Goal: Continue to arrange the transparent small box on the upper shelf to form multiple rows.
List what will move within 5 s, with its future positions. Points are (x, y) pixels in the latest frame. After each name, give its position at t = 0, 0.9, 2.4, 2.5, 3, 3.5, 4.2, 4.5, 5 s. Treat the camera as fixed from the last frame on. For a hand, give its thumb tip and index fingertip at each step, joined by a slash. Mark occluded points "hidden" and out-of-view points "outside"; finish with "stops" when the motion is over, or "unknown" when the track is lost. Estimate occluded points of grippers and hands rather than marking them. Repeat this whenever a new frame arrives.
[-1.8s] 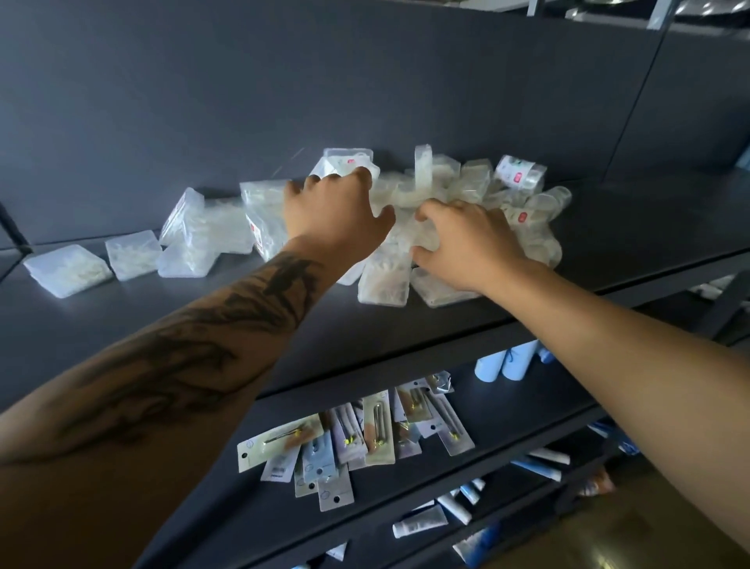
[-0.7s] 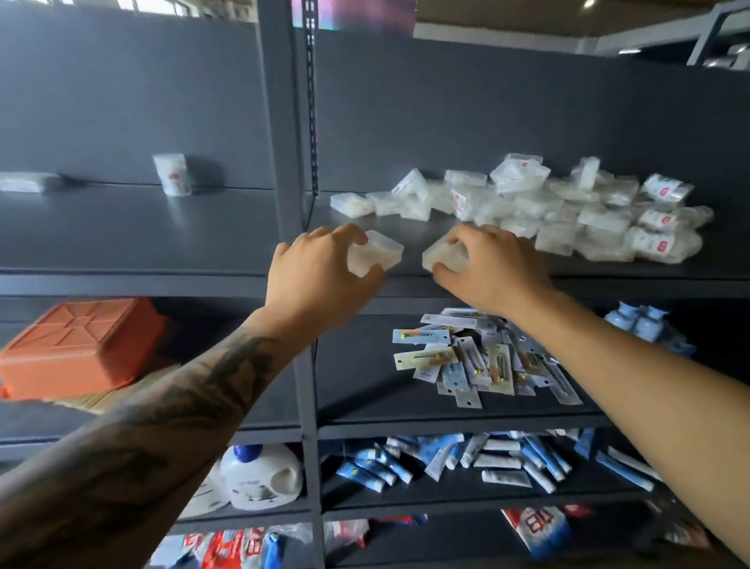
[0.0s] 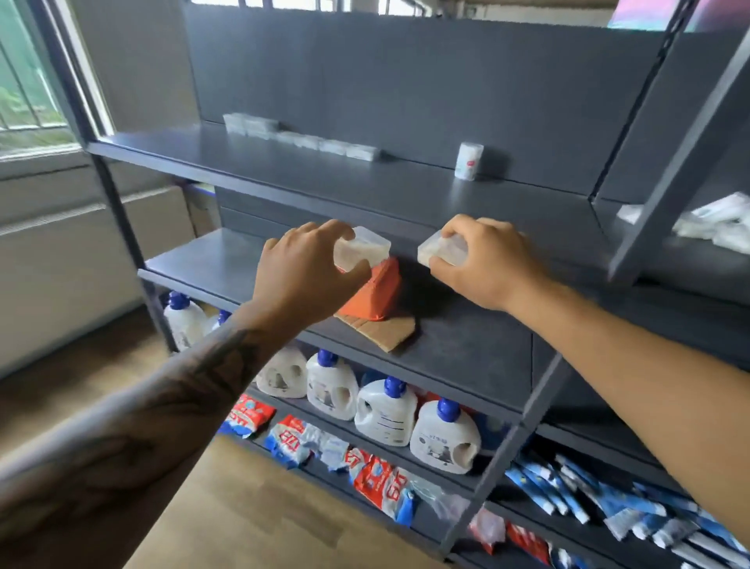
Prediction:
small transparent floss box: (361, 249) (203, 147) (255, 131) (254, 130) (258, 126) (278, 126) stops
small transparent floss box: (442, 249) (246, 147) hidden hidden hidden (274, 142) (274, 142) (273, 139) (277, 136)
left hand: (371, 257)/(354, 235) (206, 151)/(198, 139) (246, 120)/(249, 133) (245, 112)/(250, 133) (249, 118)/(258, 132) (248, 139)/(263, 144) (250, 140)/(263, 144) (244, 133)/(263, 143) (276, 151)/(290, 136)
right hand: (433, 258)/(443, 240) (240, 152)/(249, 139) (261, 135)/(261, 124) (259, 132)/(261, 120) (253, 137)/(257, 117) (274, 133)/(282, 126) (277, 125)/(283, 122) (276, 136)/(279, 139) (280, 147)/(291, 142)

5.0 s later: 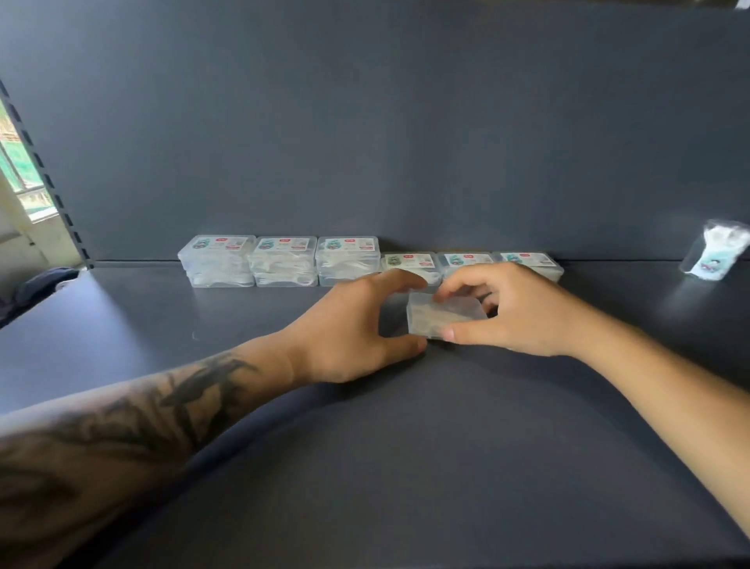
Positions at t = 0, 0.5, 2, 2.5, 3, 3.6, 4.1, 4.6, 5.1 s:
small transparent floss box: (443, 316) (439, 303) (425, 282) (413, 256) (406, 250) stops
left hand: (422, 341)/(423, 286) (417, 292)/(412, 289) (403, 286)/(392, 294) (412, 344)/(390, 317) (412, 342)/(388, 321) (658, 420)/(605, 377) outside outside outside
right hand: (444, 334)/(433, 301) (449, 267)/(436, 280) (431, 311)/(426, 270) (415, 274)/(418, 252) (405, 270)/(407, 242) (645, 347)/(628, 321) outside unknown

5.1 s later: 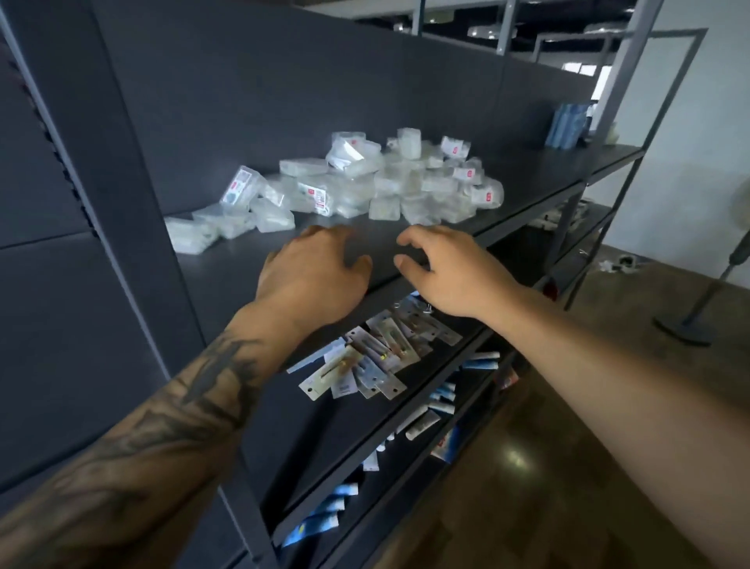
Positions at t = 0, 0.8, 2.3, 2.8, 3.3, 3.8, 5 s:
small transparent floss box: (273, 218) (286, 213) (344, 280) outside hidden hidden hidden
small transparent floss box: hidden (309, 189) (379, 231) (294, 464) hidden hidden hidden
left hand: (369, 255)/(355, 232) (298, 224)/(271, 216) (365, 305)/(316, 269) outside unknown
right hand: (397, 257)/(401, 239) (311, 205)/(300, 180) (389, 260)/(361, 214) (328, 503)/(243, 428) unknown

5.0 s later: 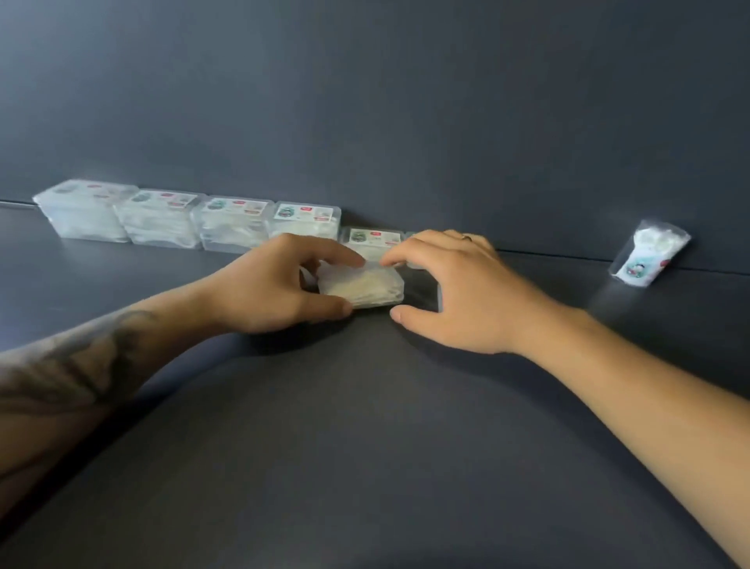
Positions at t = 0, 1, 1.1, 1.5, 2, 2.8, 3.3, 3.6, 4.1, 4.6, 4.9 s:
small transparent floss box: (361, 285) (375, 266) (377, 268) (379, 230) (371, 225) (378, 226) stops
small transparent floss box: hidden hidden hidden (467, 314) (467, 314) (471, 307) (451, 312) (435, 293) (440, 283) (435, 305) (434, 288)
left hand: (349, 307)/(360, 263) (344, 250)/(344, 272) (351, 248)/(344, 279) (371, 314)/(347, 272) (366, 319)/(346, 285) (422, 338)/(426, 282) (418, 316)/(419, 292) (400, 294)/(398, 282) (408, 312)/(401, 305) (408, 311)/(397, 291) (409, 314)/(394, 290)
right hand: (392, 311)/(380, 265) (379, 300)/(382, 251) (380, 301)/(382, 256) (388, 249)/(385, 221) (375, 239)/(375, 217) (468, 328)/(452, 295) (475, 293)/(459, 278) (458, 317)/(455, 260) (462, 293)/(453, 255) (436, 298)/(444, 268) (426, 332)/(436, 238)

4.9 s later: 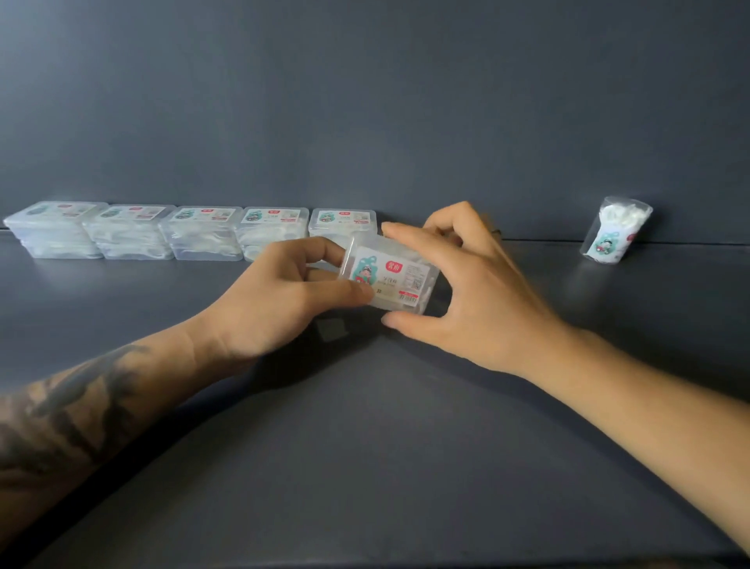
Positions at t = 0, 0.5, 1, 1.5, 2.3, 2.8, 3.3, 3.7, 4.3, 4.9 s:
small transparent floss box: (389, 273) (423, 229) (405, 223) stops
left hand: (368, 301)/(356, 282) (391, 343)/(370, 307) (387, 340)/(371, 304) (426, 371)/(393, 336) unknown
right hand: (389, 319)/(391, 227) (438, 248)/(433, 217) (418, 237)/(408, 215) (476, 293)/(467, 263) unknown

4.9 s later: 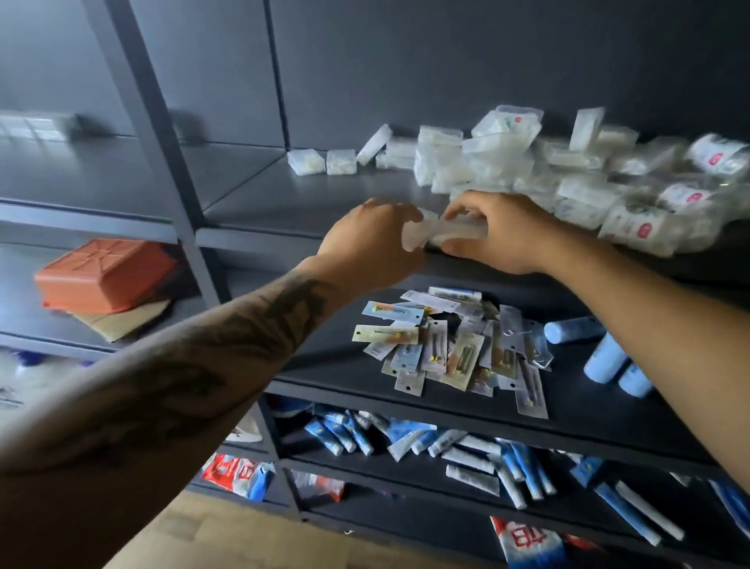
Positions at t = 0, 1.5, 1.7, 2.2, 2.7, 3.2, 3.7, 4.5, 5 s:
small transparent floss box: (418, 231) outside outside outside outside outside outside outside outside
small transparent floss box: (459, 230) outside outside outside outside outside stops
left hand: (419, 245)/(420, 213) outside outside outside outside outside outside outside outside
right hand: (435, 249)/(442, 222) outside outside outside outside outside outside outside outside

